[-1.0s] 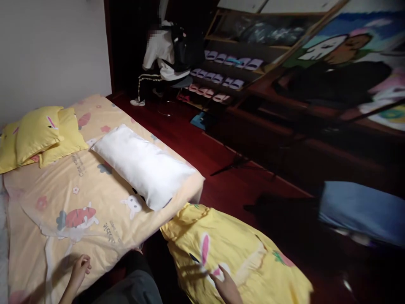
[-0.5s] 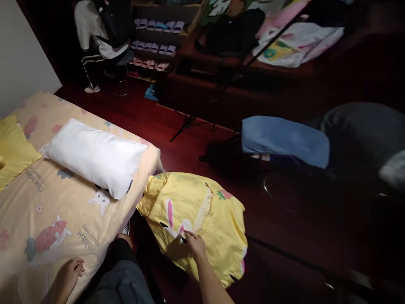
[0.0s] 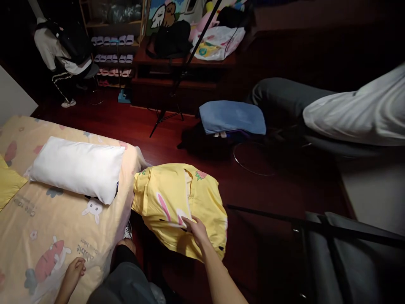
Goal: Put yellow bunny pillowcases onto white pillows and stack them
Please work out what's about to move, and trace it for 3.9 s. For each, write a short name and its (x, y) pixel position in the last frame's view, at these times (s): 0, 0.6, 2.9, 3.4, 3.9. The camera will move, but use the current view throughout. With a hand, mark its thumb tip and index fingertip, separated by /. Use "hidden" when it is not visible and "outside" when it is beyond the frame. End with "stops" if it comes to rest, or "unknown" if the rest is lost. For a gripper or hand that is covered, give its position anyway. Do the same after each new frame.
yellow bunny pillowcase: (181, 207) outside outside outside outside
left hand: (87, 260)/(85, 265) outside/(72, 303) outside outside outside
right hand: (181, 212)/(184, 215) outside outside outside outside

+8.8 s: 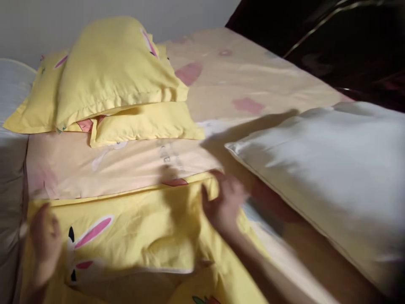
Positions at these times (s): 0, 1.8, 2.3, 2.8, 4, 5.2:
yellow bunny pillowcase: (142, 249) (131, 261) (137, 267) (146, 293) stops

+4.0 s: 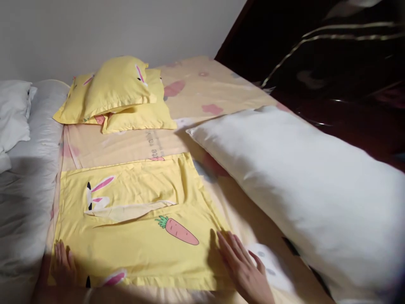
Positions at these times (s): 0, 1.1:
left hand: (76, 252)/(66, 241) (123, 200)/(124, 187)
right hand: (216, 250)/(215, 230) (135, 227)/(129, 211)

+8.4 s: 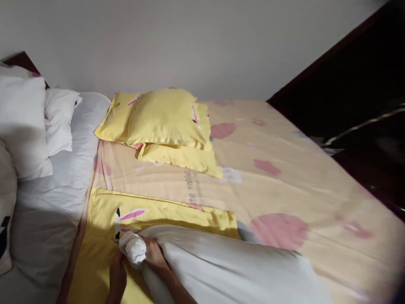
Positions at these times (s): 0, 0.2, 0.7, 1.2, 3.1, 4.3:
yellow bunny pillowcase: (136, 221) (134, 225) (135, 228) (130, 238) (139, 254) (156, 275)
long white pillow: (231, 270) (233, 273) outside outside outside outside
left hand: (125, 260)/(129, 258) (128, 259)/(131, 249) (126, 285)/(133, 278) (113, 292)/(121, 281) (134, 267)/(132, 272) (168, 292)/(173, 289)
right hand: (139, 249)/(135, 242) (138, 245)/(136, 244) (136, 251)/(133, 236) (134, 280)/(127, 269) (145, 298)/(138, 276) (151, 288)/(149, 265)

